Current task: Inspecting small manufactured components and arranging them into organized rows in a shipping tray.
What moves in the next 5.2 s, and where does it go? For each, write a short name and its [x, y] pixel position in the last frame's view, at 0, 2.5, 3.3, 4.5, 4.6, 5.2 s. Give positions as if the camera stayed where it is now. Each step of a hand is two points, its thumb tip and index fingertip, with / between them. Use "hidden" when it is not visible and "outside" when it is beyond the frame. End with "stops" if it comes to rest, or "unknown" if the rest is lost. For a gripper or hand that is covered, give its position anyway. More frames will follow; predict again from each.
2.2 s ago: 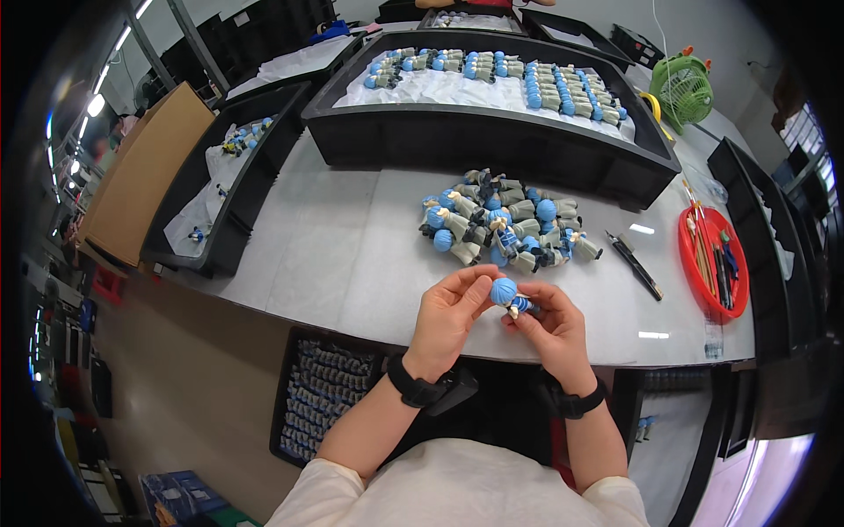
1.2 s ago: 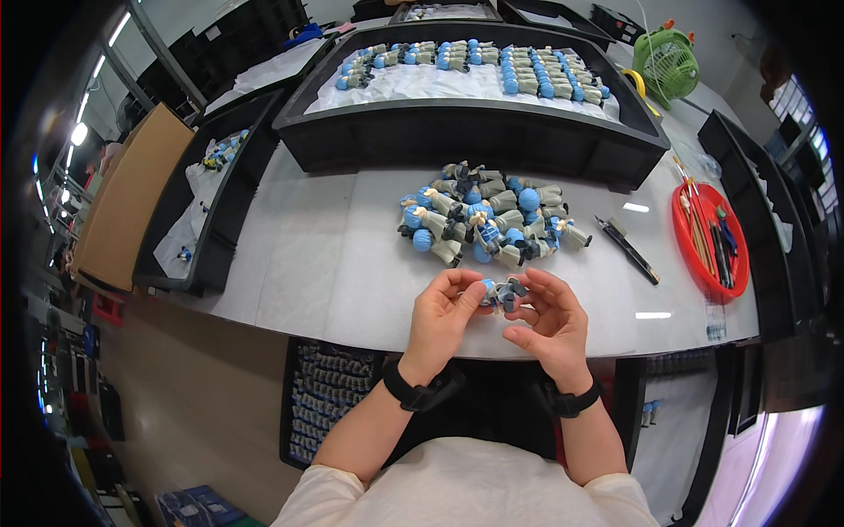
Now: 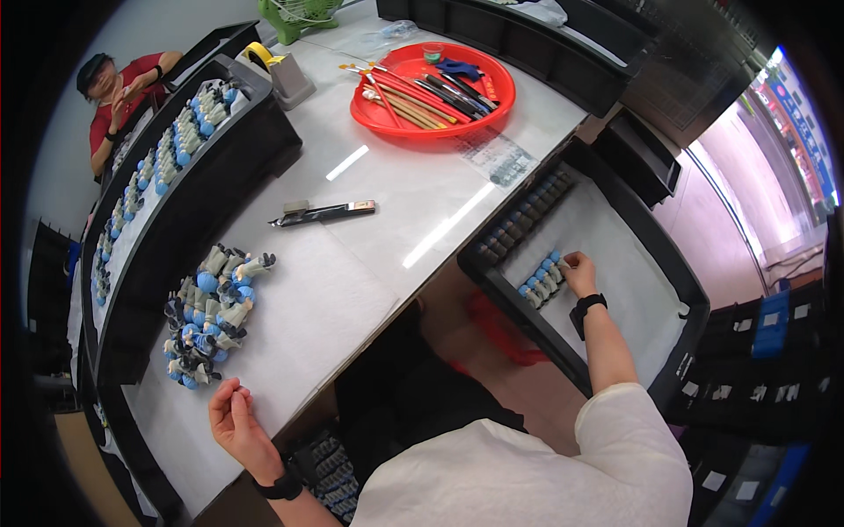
blue-haired figurine: hidden [242, 379] [574, 207] hidden hidden [566, 255]
left hand: [235, 396]/[227, 385] [236, 389]/[234, 367] [237, 401]/[230, 388] [167, 368]/[175, 371] [180, 358]/[180, 370] [191, 369]/[184, 363]
right hand: [564, 268]/[566, 260] [267, 402]/[240, 349] [576, 216]/[584, 204] [546, 209]/[547, 192] [492, 221]/[489, 204] [269, 365]/[259, 355]

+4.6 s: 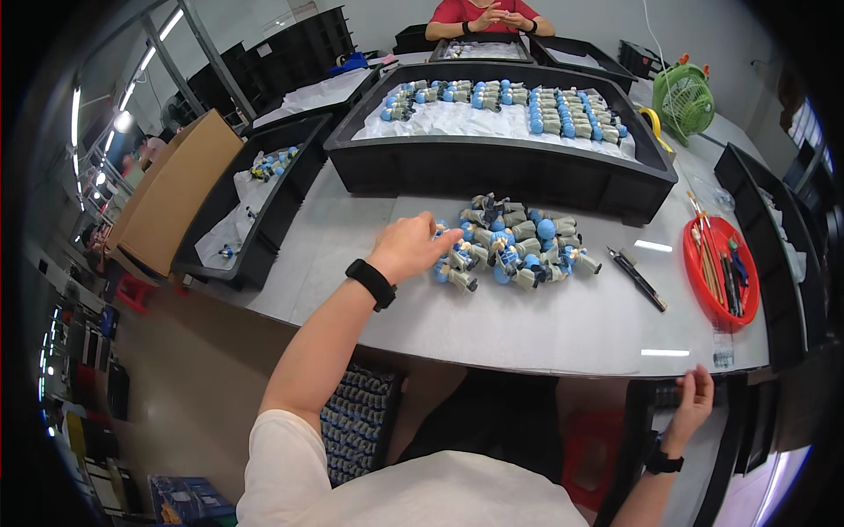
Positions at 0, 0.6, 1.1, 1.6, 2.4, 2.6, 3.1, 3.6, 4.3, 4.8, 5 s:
blue-haired figurine: [458, 254] [458, 256] [470, 256] [533, 314] [529, 314] [524, 320] [714, 405] [675, 444] [680, 442] stops
blue-haired figurine: [455, 277] [455, 277] [455, 277] [455, 277] [455, 277] [455, 277] [455, 277] [455, 277] [452, 285] [509, 320] [505, 309]
left hand: [457, 236]/[432, 238] [458, 253]/[448, 240] [471, 262]/[462, 238] [510, 302]/[521, 291] [516, 313]/[523, 294] [513, 331]/[514, 301] [498, 319]/[502, 306] [500, 318]/[506, 308] [453, 289]/[455, 265] [504, 329]/[513, 289] [489, 302]/[499, 282]
right hand: [691, 378]/[697, 367] [531, 322]/[533, 309] [534, 325]/[536, 309] [556, 321]/[542, 307] [541, 343]/[558, 299] [537, 330]/[540, 310] [713, 412]/[720, 408] [677, 446]/[681, 445] [701, 386]/[704, 376] [536, 325]/[526, 312] [530, 319]/[526, 303]

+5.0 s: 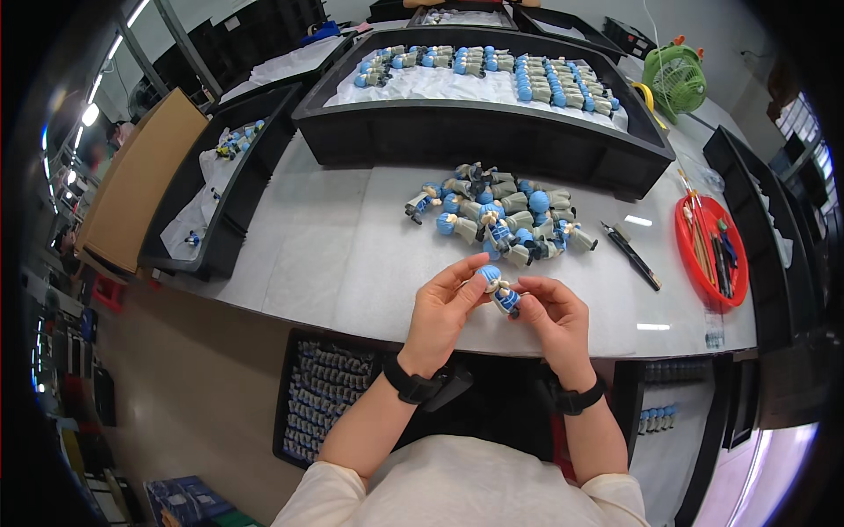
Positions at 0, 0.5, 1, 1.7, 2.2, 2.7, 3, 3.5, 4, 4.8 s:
blue-haired figurine: [500, 290] [506, 296] [499, 289] [611, 323] [683, 418] stops
blue-haired figurine: [422, 202] [422, 202] [422, 202] [422, 202] [422, 202] [422, 202] [426, 211] [436, 233] [502, 285] [515, 293]
left hand: [480, 282]/[490, 259] [497, 304]/[499, 274] [482, 287]/[483, 266] [474, 308]/[481, 288] [462, 297]/[470, 283] [507, 317]/[512, 307] [464, 220]/[465, 201] [438, 224]/[446, 202] [489, 287]/[490, 260] [497, 291]/[502, 273]
right hand: [525, 300]/[520, 282] [511, 321]/[529, 277] [516, 322]/[533, 277] [608, 331]/[616, 315] [679, 421]/[683, 420] [683, 416]/[690, 419] [709, 379]/[715, 371] [576, 347]/[577, 333] [519, 315]/[523, 280] [516, 333]/[538, 279]

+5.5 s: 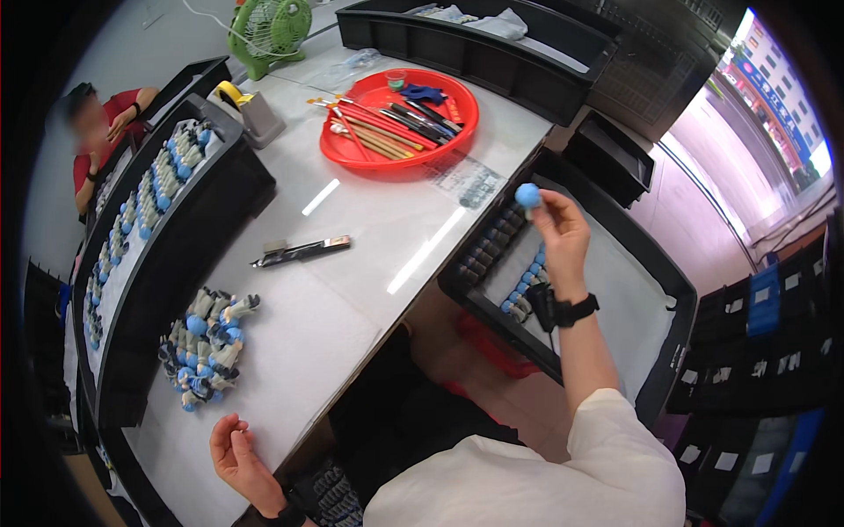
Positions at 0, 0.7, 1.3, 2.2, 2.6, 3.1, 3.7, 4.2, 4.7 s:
blue-haired figurine: [534, 202] [568, 241] [566, 242] stops
blue-haired figurine: hidden hidden [195, 376] [244, 414] [239, 413] [246, 410] [305, 358] [577, 228] [575, 233]
left hand: [235, 433]/[226, 418] [249, 431]/[240, 421] [189, 388]/[188, 367] [232, 431]/[223, 411] [230, 436]/[215, 414] [234, 426]/[226, 408] [236, 439]/[224, 426] [236, 438]/[224, 423] [256, 430]/[245, 419]
right hand: [534, 215]/[538, 201] [567, 241]/[568, 237] [437, 261]/[428, 244] [257, 421]/[238, 395] [259, 421]/[240, 393] [266, 437]/[237, 390] [317, 362]/[304, 344] [578, 226]/[581, 222] [574, 225]/[582, 217]

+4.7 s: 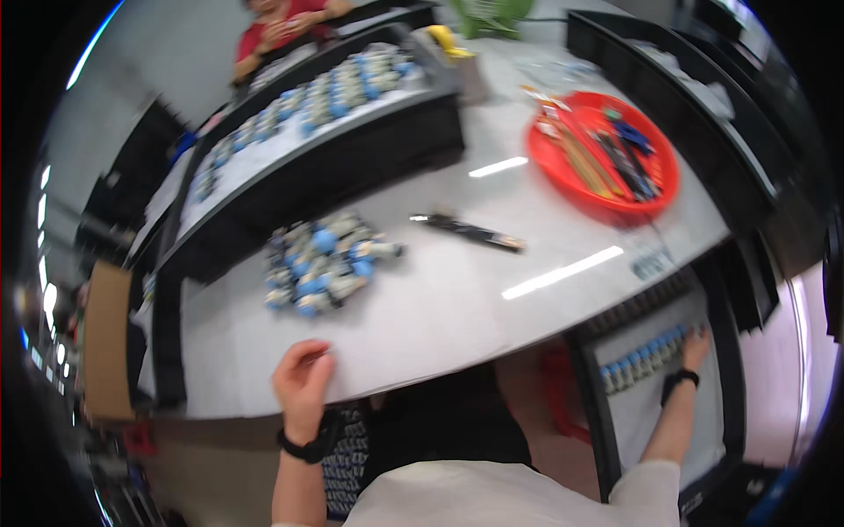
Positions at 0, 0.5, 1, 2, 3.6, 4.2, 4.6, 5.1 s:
blue-haired figurine: [690, 336] hidden hidden hidden [673, 342] hidden hidden hidden
blue-haired figurine: [285, 294] [282, 295] [317, 350] [333, 343] [686, 334] hidden hidden hidden
blue-haired figurine: hidden hidden hidden hidden hidden hidden [285, 249] [255, 310]
blue-haired figurine: hidden hidden hidden hidden hidden hidden [295, 241] [274, 281]
left hand: [327, 360]/[323, 345] [276, 294]/[269, 286] [309, 363]/[302, 330] [314, 355]/[310, 329] [307, 355]/[306, 339] [278, 294]/[280, 275] [277, 269]/[291, 236] [240, 285]/[249, 273]
right hand: [693, 328]/[703, 325] [520, 344]/[518, 334] [333, 359]/[328, 338] [342, 369]/[343, 318] [688, 337]/[694, 333] [690, 302]/[696, 286] [519, 336]/[516, 322] [367, 369]/[359, 352]

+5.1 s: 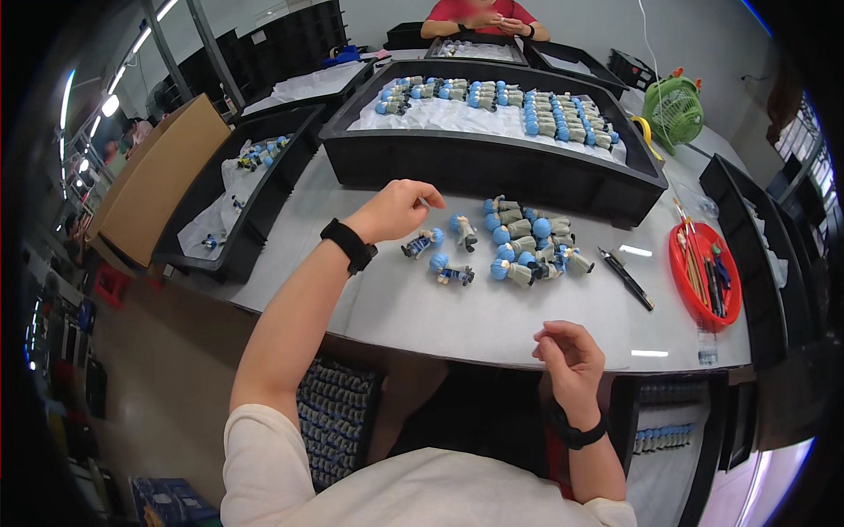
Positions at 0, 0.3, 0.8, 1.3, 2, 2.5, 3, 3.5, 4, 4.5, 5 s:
blue-haired figurine: [422, 242] [426, 250] [404, 265] [463, 296] [517, 294] [516, 298] [516, 302] [699, 365] [690, 441] stops
left hand: [424, 211]/[438, 207] [444, 244]/[445, 226] [394, 246]/[408, 231] [454, 277]/[464, 263] [491, 293]/[500, 274] [496, 301]/[502, 278] [493, 302]/[501, 283] [472, 304]/[481, 285] [462, 301]/[468, 290] stops
right hand: [545, 342]/[547, 326] [495, 336]/[491, 326] [481, 357]/[468, 333] [497, 300]/[483, 292] [535, 313]/[536, 285] [528, 324]/[543, 288] [528, 330]/[539, 294] [691, 375]/[700, 364] [689, 444]/[693, 447] stops

